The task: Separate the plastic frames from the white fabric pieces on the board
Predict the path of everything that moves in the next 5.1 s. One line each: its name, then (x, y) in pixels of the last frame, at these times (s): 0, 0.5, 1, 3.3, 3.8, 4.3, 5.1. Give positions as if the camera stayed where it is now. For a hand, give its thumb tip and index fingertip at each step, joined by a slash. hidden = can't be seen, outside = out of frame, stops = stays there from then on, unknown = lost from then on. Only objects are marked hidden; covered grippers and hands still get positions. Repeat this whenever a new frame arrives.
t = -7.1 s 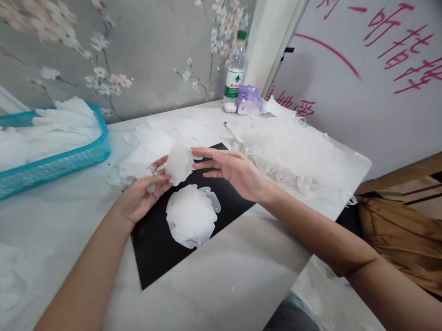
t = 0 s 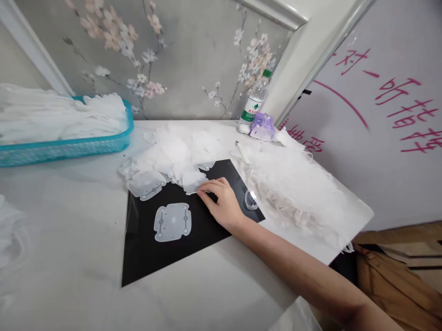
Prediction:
stack of translucent plastic frames: (173, 222) (173, 222) (173, 222) (173, 222) (173, 222) (173, 222) (177, 232)
translucent plastic frame: (194, 181) (173, 230) (177, 230) hidden hidden hidden hidden
thin bunch of translucent plastic frames: (146, 185) (149, 185) (158, 200) hidden hidden hidden hidden
translucent plastic frame: hidden hidden hidden (187, 180) (192, 183) (201, 170) (179, 224)
right hand: (200, 191)/(197, 194) (171, 260)/(175, 251) (194, 201)/(191, 194) (192, 191)/(191, 194) (192, 194)/(199, 193) (219, 173)/(215, 184) (196, 193)/(196, 205)

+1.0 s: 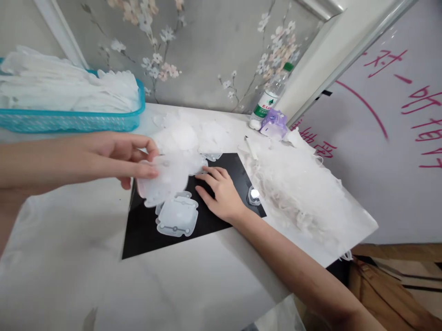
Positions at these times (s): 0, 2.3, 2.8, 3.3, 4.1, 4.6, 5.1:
translucent plastic frame: hidden (191, 166) (196, 170) (208, 156) (180, 208) hidden hidden
translucent plastic frame: hidden hidden hidden hidden (213, 152) (208, 148) (191, 203)
right hand: (197, 188)/(194, 181) (195, 178)/(194, 181) (196, 181)/(202, 181) (227, 162)/(220, 173) (200, 180)/(198, 192) (214, 155)/(211, 159) (193, 178)/(192, 183)

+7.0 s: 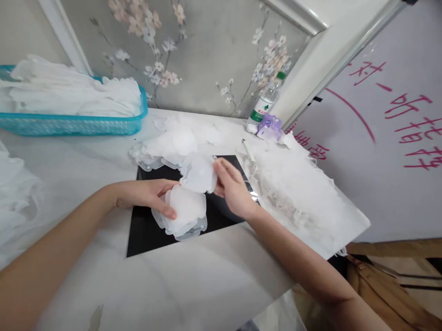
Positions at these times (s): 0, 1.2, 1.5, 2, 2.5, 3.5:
translucent plastic frame: hidden (216, 169) (203, 186) (204, 182) stops
left hand: (178, 220)/(197, 198) (179, 218)/(197, 196) (181, 217)/(198, 198) (192, 218)/(190, 212) (195, 218)/(198, 210) (193, 215)/(191, 210)
right hand: (213, 163)/(213, 176) (230, 158)/(225, 163) (196, 187)/(195, 184) (194, 185)/(200, 190) (209, 173)/(213, 183) (216, 171)/(217, 179)

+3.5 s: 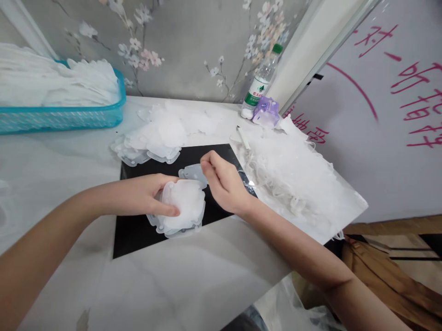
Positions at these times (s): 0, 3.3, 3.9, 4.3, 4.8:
stack of translucent plastic frames: (181, 205) (169, 206) (168, 205) (169, 203) (172, 202)
translucent plastic frame: hidden hidden (161, 149) (186, 155) (207, 162)
left hand: (181, 213)/(181, 206) (167, 203)/(180, 196) (170, 202)/(178, 194) (171, 201)/(179, 193) (173, 197)/(183, 190)
right hand: (203, 164)/(205, 173) (265, 9)/(229, 16) (165, 153)/(167, 148) (197, 168)/(191, 168) (223, 150)/(216, 171)

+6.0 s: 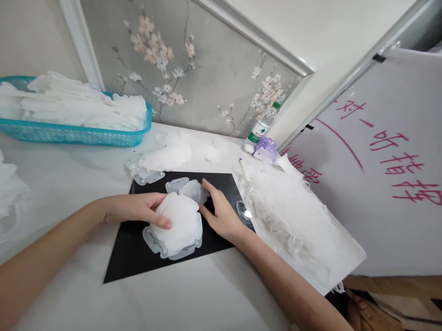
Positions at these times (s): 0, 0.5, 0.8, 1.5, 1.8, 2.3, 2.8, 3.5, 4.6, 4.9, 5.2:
stack of translucent plastic frames: (177, 225) (176, 224) (176, 224) (177, 222) (176, 224) (177, 223) (177, 223) (172, 223) (180, 236) (180, 250) (182, 250)
translucent plastic frame: (195, 192) (199, 190) (210, 195) (183, 208) hidden hidden hidden hidden hidden hidden hidden
translucent plastic frame: (177, 186) (177, 186) (177, 186) (177, 186) (177, 186) (199, 189) (209, 186) (175, 211) hidden hidden hidden
left hand: (174, 229)/(191, 209) (174, 230)/(190, 211) (174, 229)/(190, 209) (173, 228)/(190, 208) (170, 235)/(191, 208) (166, 238)/(189, 208) (163, 241)/(188, 211) (166, 229)/(179, 217) (193, 236)/(188, 235) (191, 247)/(185, 243) (192, 249)/(191, 244)
right hand: (198, 207)/(201, 179) (215, 189)/(210, 193) (228, 183)/(224, 190) (207, 202)/(198, 189) (195, 211)/(186, 199) (215, 190)/(211, 194) (228, 182)/(221, 187) (191, 230)/(182, 220) (199, 210)/(197, 195) (195, 213)/(193, 214) (198, 212)/(200, 217)

